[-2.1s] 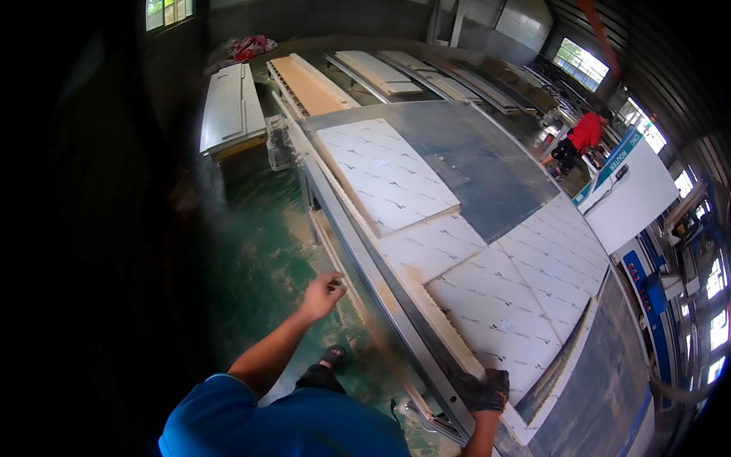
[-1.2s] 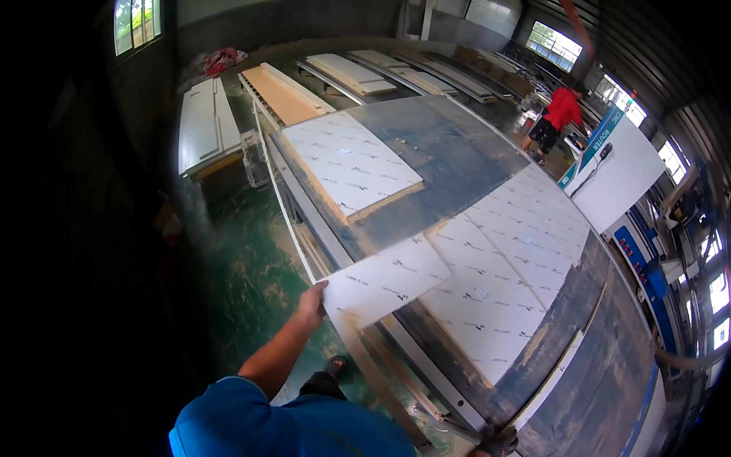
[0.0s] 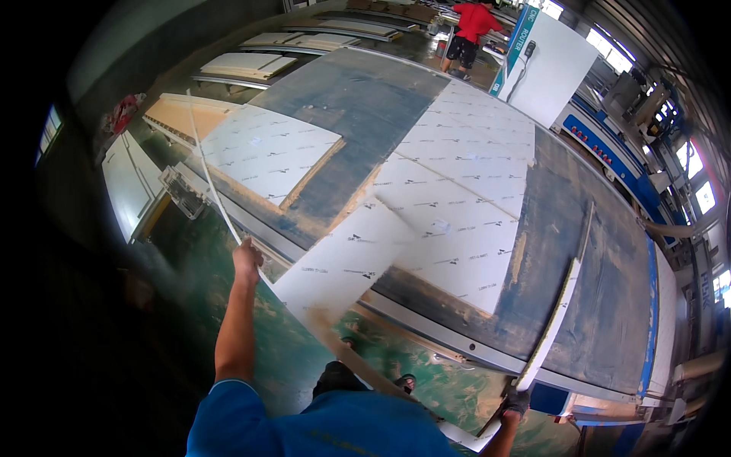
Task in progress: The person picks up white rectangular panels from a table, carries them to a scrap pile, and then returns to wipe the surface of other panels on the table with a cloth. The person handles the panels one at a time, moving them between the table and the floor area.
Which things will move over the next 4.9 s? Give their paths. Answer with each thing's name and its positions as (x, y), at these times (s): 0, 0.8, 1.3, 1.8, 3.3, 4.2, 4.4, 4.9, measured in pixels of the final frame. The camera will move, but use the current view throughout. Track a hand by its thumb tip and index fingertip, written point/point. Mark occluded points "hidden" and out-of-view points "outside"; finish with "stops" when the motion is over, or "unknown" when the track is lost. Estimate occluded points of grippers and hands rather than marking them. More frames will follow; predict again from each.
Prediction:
large white frame-shaped panel offcut: (343, 263) (345, 268) (341, 256) (250, 251) (150, 153) (170, 87) (182, 79) (237, 42)
left hand: (246, 235)/(247, 246) (235, 256)/(256, 259) (250, 283)/(262, 280) (180, 308)/(198, 299) (130, 187)/(134, 182) (154, 120)/(158, 117) (167, 110)/(171, 107) (216, 67)/(222, 68)
right hand: (511, 387)/(517, 389) (507, 390)/(512, 392) (499, 393)/(505, 391) (490, 360)/(501, 354) (233, 190)/(244, 189) (223, 98)/(231, 95) (237, 83)/(246, 79) (282, 52)/(289, 50)

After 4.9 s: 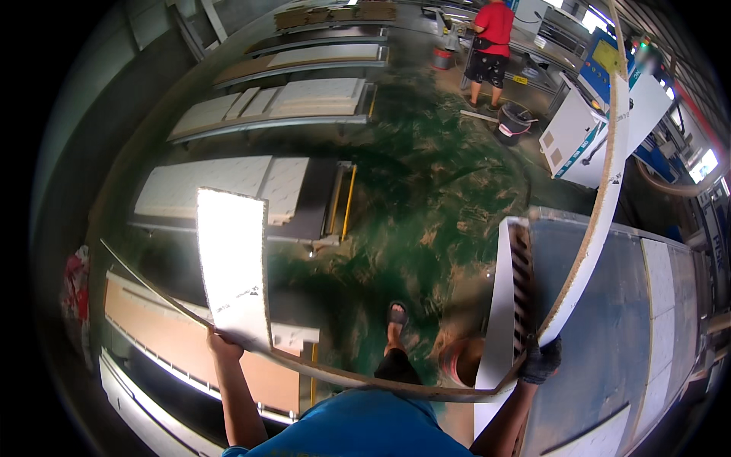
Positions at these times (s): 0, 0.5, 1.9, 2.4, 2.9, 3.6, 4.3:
large white frame-shaped panel offcut: (234, 265) (295, 113) (355, 15) (365, 0) outside outside outside
left hand: (209, 322)/(222, 311) (256, 185)/(266, 180) (321, 58)/(320, 60) (335, 37)/(333, 37) (343, 27)/(339, 27) (366, 0)/(365, 3) outside
right hand: (531, 336)/(548, 328) (522, 164)/(533, 160) (443, 25)/(448, 25) (435, 11)/(439, 11) (424, 7)/(428, 6) (431, 5)/(434, 5) (436, 1)/(439, 1)

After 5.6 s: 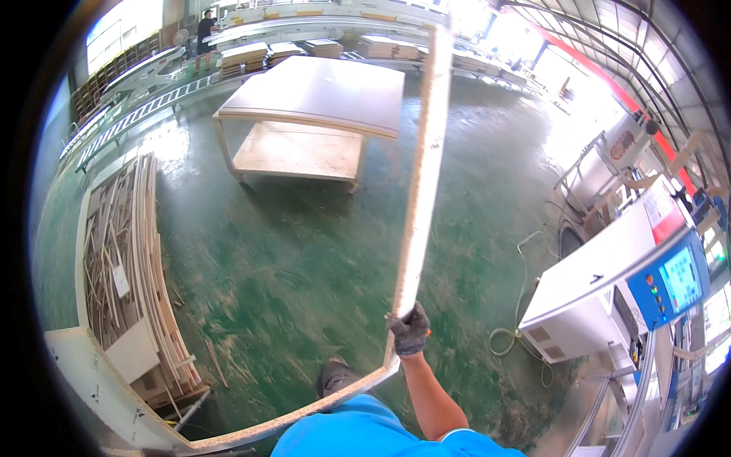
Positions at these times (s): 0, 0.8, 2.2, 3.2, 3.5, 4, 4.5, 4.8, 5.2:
large white frame-shaped panel offcut: (103, 394) (95, 214) (110, 170) (120, 166) (123, 173) (113, 146) (107, 136) (108, 134) (108, 127)
thin broken board strip: hidden hidden hidden hidden hidden hidden (146, 177) (144, 183) (114, 189)
left hand: (154, 447)/(146, 441) (106, 289)/(107, 285) (118, 181)/(117, 182) (145, 157)/(147, 159) (173, 150)/(174, 150) (143, 159)/(146, 162) (138, 171)/(145, 170) (136, 181)/(133, 178) (124, 181)/(124, 186)
right hand: (390, 315)/(398, 307) (236, 134)/(239, 130) (142, 102)/(144, 101) (120, 130)/(120, 128) (123, 130)/(124, 127) (117, 115)/(116, 117) (128, 67)/(126, 69) (136, 58)/(134, 60) (127, 73)/(125, 76)

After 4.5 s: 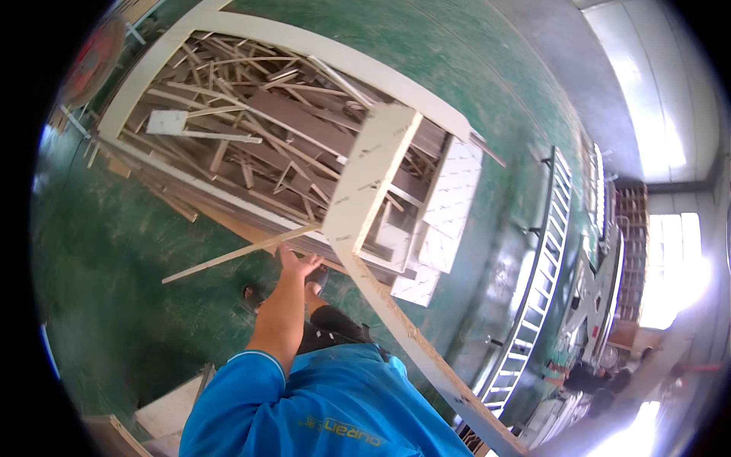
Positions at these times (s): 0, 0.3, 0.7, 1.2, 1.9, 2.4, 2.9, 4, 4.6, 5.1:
large white frame-shaped panel offcut: (371, 177) (332, 183) (303, 215) (271, 193) (262, 192) (464, 199) (480, 227) (352, 134) (348, 119) (358, 111)
thin broken board strip: (240, 252) (208, 244) (96, 181) outside (72, 168) (163, 379) (164, 368) (150, 374) (150, 320) (150, 329)
left hand: (277, 241)/(298, 255) (225, 228)/(231, 223) (141, 206)/(147, 200) (144, 187)/(138, 173) (95, 262)/(107, 229) (105, 362)/(112, 369) (123, 365)/(128, 369) (103, 401)/(111, 398) (75, 364)/(84, 357) (82, 341)/(95, 342)
right hand: (604, 379)/(608, 355) (604, 414)/(610, 394) (585, 366)/(587, 341) (586, 341)/(584, 322) (562, 345)/(572, 321) (552, 343)/(579, 323) (521, 291)/(545, 266) (313, 246)/(320, 232) (323, 243)/(329, 230) (300, 245)/(314, 231)

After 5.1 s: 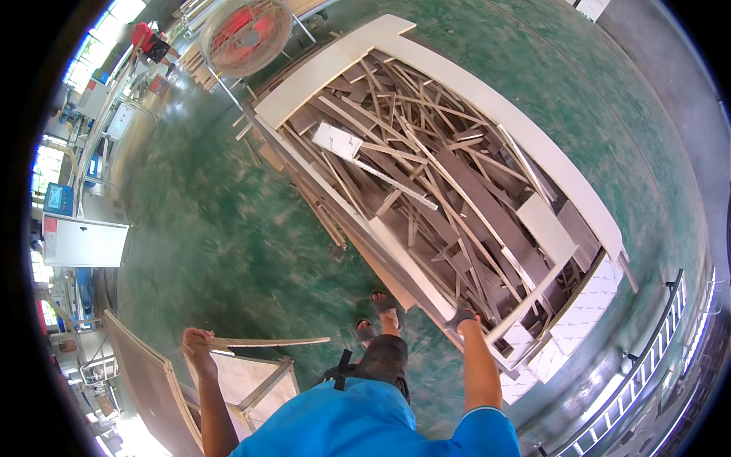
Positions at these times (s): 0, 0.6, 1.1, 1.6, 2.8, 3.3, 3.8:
large white frame-shaped panel offcut: (546, 228) (480, 280) hidden hidden hidden hidden hidden
thin broken board strip: (265, 342) (219, 347) (199, 89) hidden hidden hidden hidden
left hand: (185, 331)/(200, 335) (126, 403)/(150, 356) (136, 347)/(146, 331) (143, 273)/(143, 275) (145, 183)/(147, 186) (142, 160)/(143, 160) (141, 136)/(142, 137)
right hand: (442, 326)/(458, 316) (270, 347)/(251, 313) (246, 122)/(254, 101) (298, 191)/(304, 184) (179, 113)/(183, 114) (184, 91)/(187, 93) (169, 77)/(171, 77)

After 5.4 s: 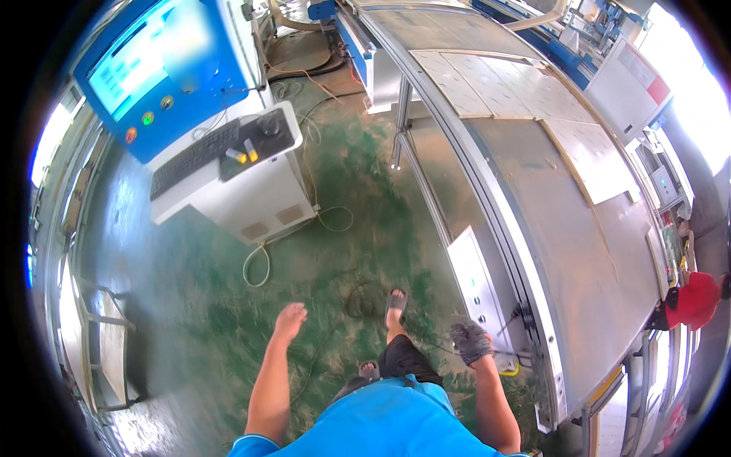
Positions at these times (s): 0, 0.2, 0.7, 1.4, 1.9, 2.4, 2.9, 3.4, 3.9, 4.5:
white rectangular panel with label: (485, 83) (485, 83) (485, 83) (485, 83) (484, 85) (471, 95) (464, 97) (469, 91) (470, 90) (464, 93)
left hand: (304, 312)/(303, 307) (335, 248)/(334, 241) (386, 88)/(385, 80) (446, 43)/(455, 42) (459, 63)/(452, 63) (437, 71)/(434, 68) (443, 93)/(456, 84) (446, 87)/(459, 81) (446, 93)/(458, 88) (443, 76)/(457, 76)
right hand: (455, 332)/(457, 325) (487, 253)/(494, 238) (484, 171)/(498, 164) (468, 135)/(484, 141) (503, 121)/(516, 135) (485, 133)/(502, 148) (491, 118)/(517, 129) (433, 44)/(440, 53) (431, 69)/(445, 63) (450, 98)/(470, 98)

